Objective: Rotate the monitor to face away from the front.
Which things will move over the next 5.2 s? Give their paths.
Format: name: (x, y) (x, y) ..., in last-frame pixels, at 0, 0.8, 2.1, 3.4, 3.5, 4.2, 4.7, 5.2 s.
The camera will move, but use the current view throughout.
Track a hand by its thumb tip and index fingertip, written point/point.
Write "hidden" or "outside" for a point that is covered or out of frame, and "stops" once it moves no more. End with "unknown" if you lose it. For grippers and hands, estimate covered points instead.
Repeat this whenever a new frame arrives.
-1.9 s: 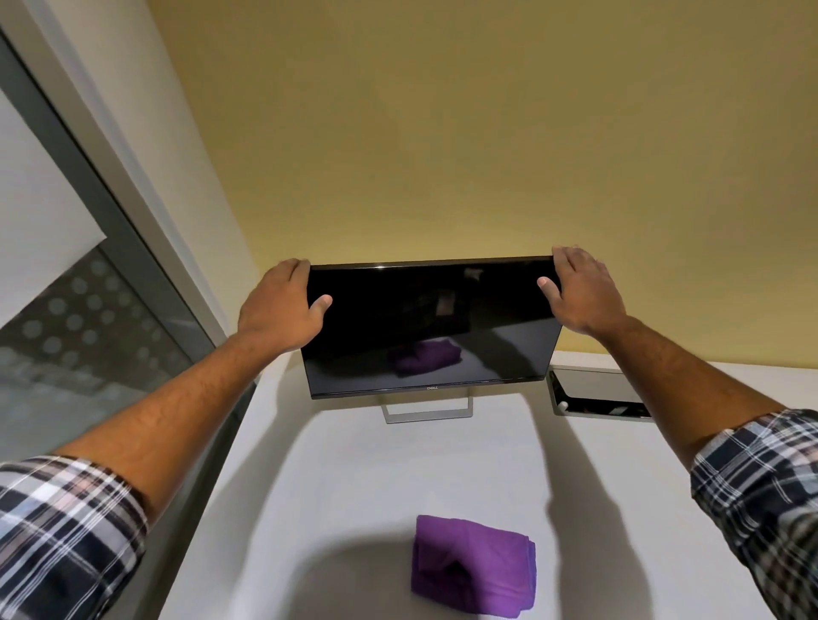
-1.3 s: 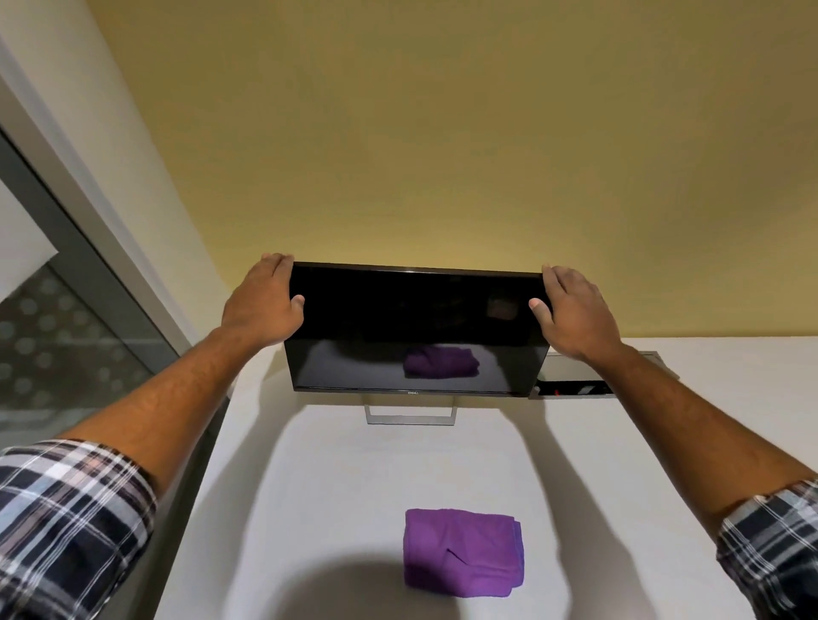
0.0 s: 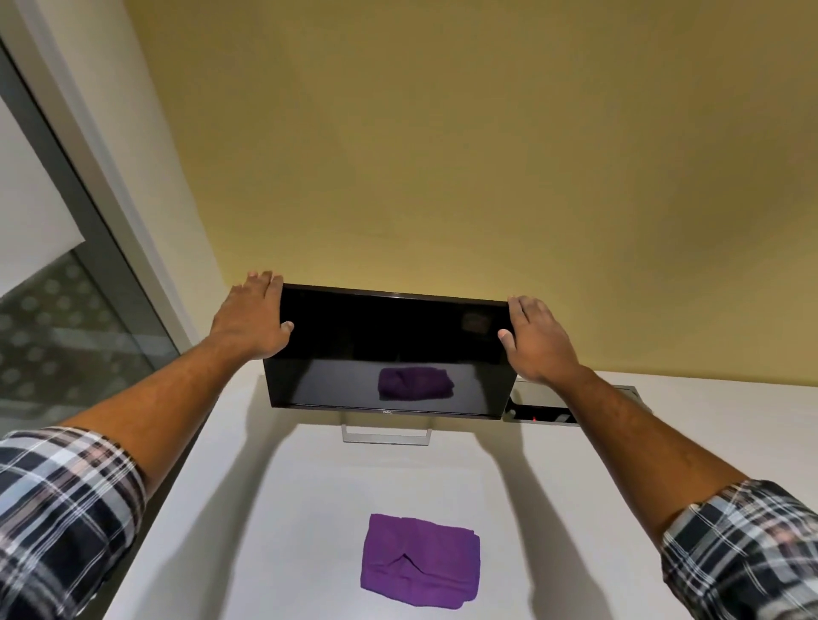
black Dell monitor with silver stand: (390, 355) (397, 361) (411, 383) (425, 402) (431, 404) (427, 372) (421, 369) (415, 390)
left hand: (289, 323)/(273, 271) (305, 328)/(311, 272) (352, 304)/(366, 254) (401, 328)/(423, 279) (427, 348)/(433, 301) (517, 412)/(481, 346) (493, 418)/(466, 356) (443, 426)/(420, 353)
right hand: (504, 331)/(516, 299) (513, 345)/(525, 314) (521, 421)/(532, 394) (509, 379)/(498, 359) (486, 346)/(476, 324) (403, 276)/(394, 257) (407, 273)/(400, 255) (427, 274)/(435, 264)

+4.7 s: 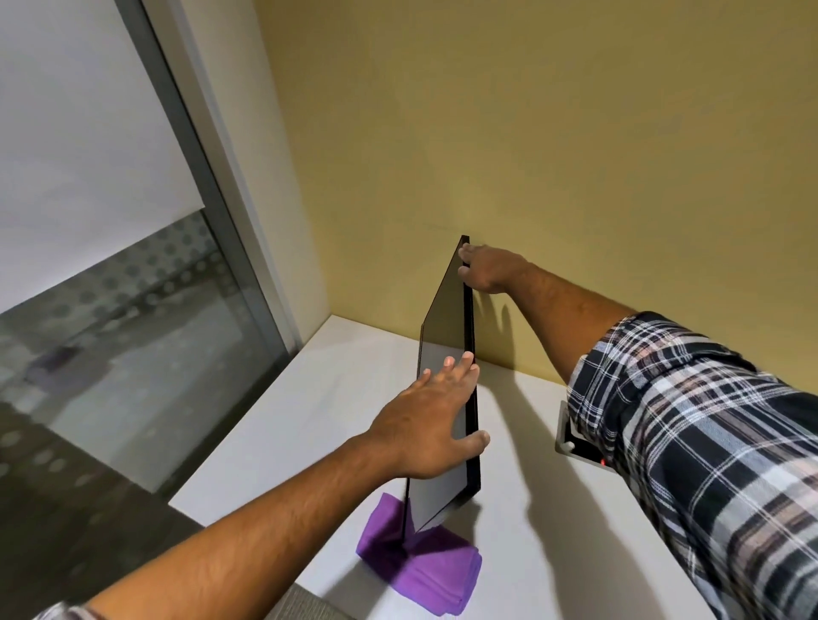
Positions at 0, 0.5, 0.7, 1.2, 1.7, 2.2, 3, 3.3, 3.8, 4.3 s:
black Dell monitor with silver stand: (445, 364) (433, 384) (434, 382) (424, 379) (422, 362) (420, 352) (418, 360) (423, 359) (443, 344) (453, 325)
left hand: (486, 430)/(478, 359) (429, 421)/(428, 344) (412, 419)/(410, 338) (365, 391)/(367, 303) (342, 342)/(342, 264) (335, 312)/(333, 247) (350, 314)/(366, 267) (405, 360)/(423, 311) (424, 324)/(442, 281) (420, 293)/(458, 257)
right hand: (462, 267)/(463, 249) (482, 271)/(498, 263) (489, 274)/(508, 275) (514, 284)/(541, 294) (549, 304)/(569, 311) (556, 344)/(572, 336) (539, 396)/(558, 366) (545, 399)/(560, 364) (561, 365)/(569, 326) (569, 330)/(576, 292)

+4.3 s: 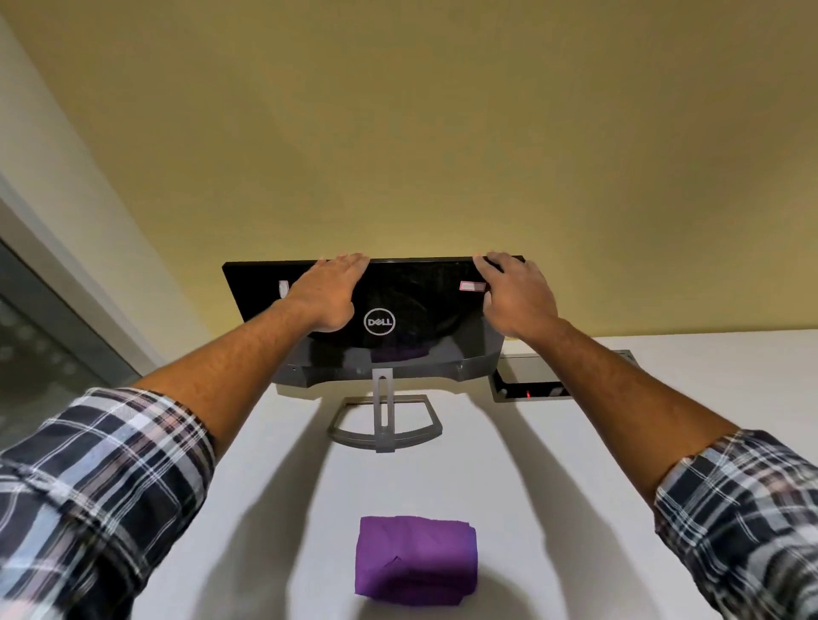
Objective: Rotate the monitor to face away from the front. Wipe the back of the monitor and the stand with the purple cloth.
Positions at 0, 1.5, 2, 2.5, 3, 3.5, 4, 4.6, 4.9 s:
purple cloth: (415, 560) (413, 549) (398, 548) (413, 527) (442, 506) (443, 503) (440, 524) (445, 503) (448, 524)
right hand: (488, 293)/(482, 257) (402, 566)/(387, 537) (425, 536)/(414, 508) (414, 516)/(439, 497) (454, 490)/(458, 471) (464, 490)/(463, 474) (449, 510)/(459, 501) (465, 505)/(454, 485) (470, 506)/(453, 502)

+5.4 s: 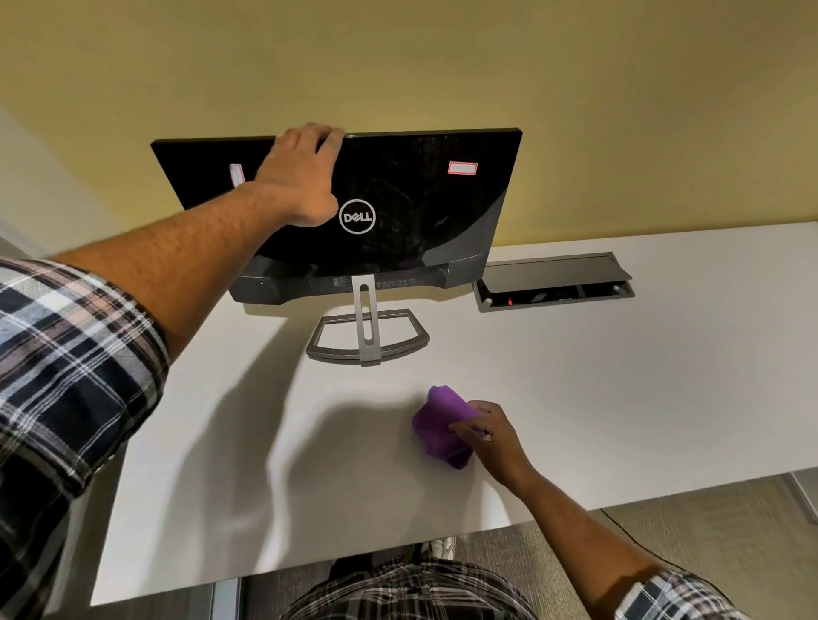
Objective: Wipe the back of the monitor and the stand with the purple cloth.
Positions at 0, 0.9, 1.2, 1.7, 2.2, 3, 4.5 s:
purple cloth: (442, 424) (456, 343) (504, 268) (539, 184) (510, 181) (504, 176) (408, 177)
left hand: (321, 198)/(336, 126) (349, 196)/(354, 134) (376, 186)/(356, 146) (382, 209)/(378, 140) (375, 202)/(378, 133) (374, 200)/(378, 129) (358, 213)/(378, 135)
right hand: (455, 434)/(449, 429) (459, 348)/(476, 339) (487, 291)/(501, 285) (542, 218)/(571, 171) (488, 196)/(502, 179) (500, 210)/(508, 168) (417, 220)/(398, 175)

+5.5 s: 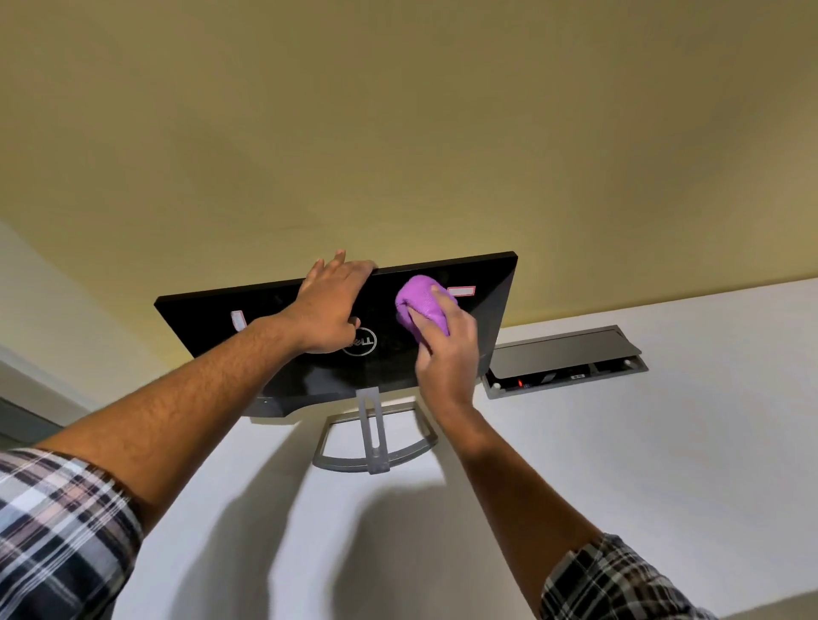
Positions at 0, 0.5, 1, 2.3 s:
purple cloth: (421, 306) (425, 303) (482, 310) (481, 368)
left hand: (355, 318)/(367, 256) (345, 322)/(377, 258) (363, 320)/(378, 262) (393, 322)/(419, 252)
right hand: (423, 336)/(417, 297) (427, 333)/(420, 298) (473, 320)/(496, 294) (478, 380)/(498, 357)

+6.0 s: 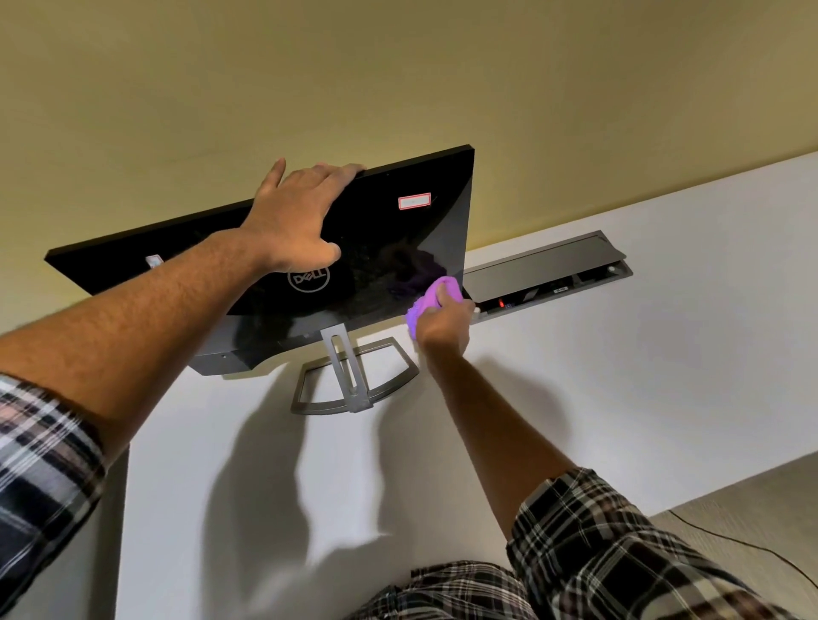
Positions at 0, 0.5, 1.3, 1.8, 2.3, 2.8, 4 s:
purple cloth: hidden (413, 308) (410, 316) (413, 309) (465, 287) (415, 338) (400, 316)
left hand: (334, 249)/(357, 160) (332, 249)/(357, 160) (328, 253)/(353, 163) (332, 251)/(357, 163) (332, 254)/(358, 163) (331, 255)/(358, 164) (321, 260)/(325, 175)

